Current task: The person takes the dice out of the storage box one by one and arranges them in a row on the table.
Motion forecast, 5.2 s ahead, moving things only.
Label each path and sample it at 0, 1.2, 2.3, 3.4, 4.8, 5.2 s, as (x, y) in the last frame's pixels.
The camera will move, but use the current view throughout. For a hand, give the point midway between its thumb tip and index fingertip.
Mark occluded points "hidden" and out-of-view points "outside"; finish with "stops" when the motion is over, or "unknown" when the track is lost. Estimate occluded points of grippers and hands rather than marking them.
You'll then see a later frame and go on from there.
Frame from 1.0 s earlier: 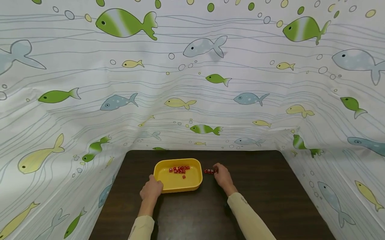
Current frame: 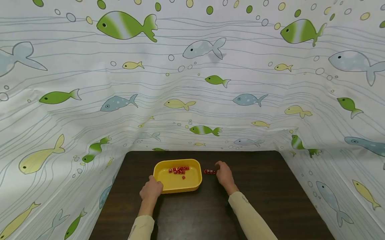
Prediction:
red die: (183, 177) (183, 177) (183, 177) (184, 177) (190, 168) (194, 165)
right hand: (214, 169) (186, 171) (180, 179) (180, 182) (184, 171) (189, 167)

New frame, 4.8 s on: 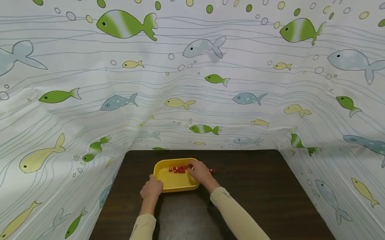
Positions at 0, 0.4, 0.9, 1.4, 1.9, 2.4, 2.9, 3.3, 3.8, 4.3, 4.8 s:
red die: (190, 167) (194, 164) (202, 163) (211, 161) (218, 163) (219, 167) (217, 169) stops
right hand: (184, 170) (189, 166) (196, 164) (205, 163) (212, 165) (214, 170) (214, 172) (213, 172) (215, 171) (209, 164) (194, 162)

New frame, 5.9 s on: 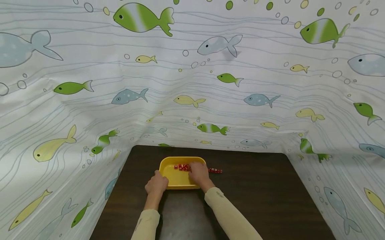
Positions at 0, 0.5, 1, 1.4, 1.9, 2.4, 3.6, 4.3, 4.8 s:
red die: (188, 169) (189, 170) (190, 169) (190, 170) (191, 168) (195, 166) (215, 161) (227, 166) (229, 170)
right hand: (186, 172) (186, 173) (187, 174) (187, 176) (185, 171) (188, 169) (211, 163) (222, 167) (224, 173)

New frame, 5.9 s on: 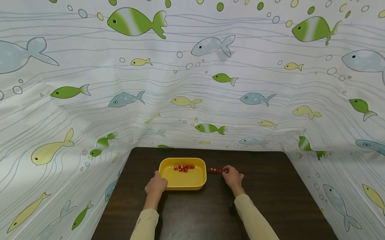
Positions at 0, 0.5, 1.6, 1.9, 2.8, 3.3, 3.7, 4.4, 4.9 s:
right hand: (221, 173) (221, 173) (202, 164) (197, 165) (189, 169) (189, 171) (189, 174) (189, 172) (191, 166)

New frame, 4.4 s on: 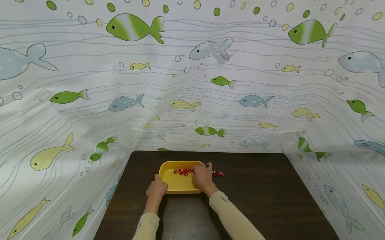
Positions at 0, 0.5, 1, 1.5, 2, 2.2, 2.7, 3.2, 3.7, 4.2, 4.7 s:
red die: (193, 171) (196, 167) (202, 163) (211, 160) (224, 161) (228, 164) (230, 171) (228, 173) (226, 173) stops
right hand: (189, 174) (191, 169) (197, 164) (207, 162) (219, 163) (223, 166) (225, 173) (224, 176) (223, 176) (225, 174) (211, 163)

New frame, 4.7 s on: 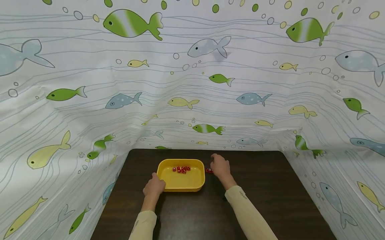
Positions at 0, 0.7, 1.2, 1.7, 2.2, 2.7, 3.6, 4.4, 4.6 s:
red die: (189, 169) (189, 169) (189, 169) (188, 170) (188, 169) (188, 169) (189, 169) (196, 162) (199, 160)
right hand: (209, 161) (191, 165) (185, 172) (184, 172) (184, 172) (184, 173) (184, 171) (191, 165) (194, 163)

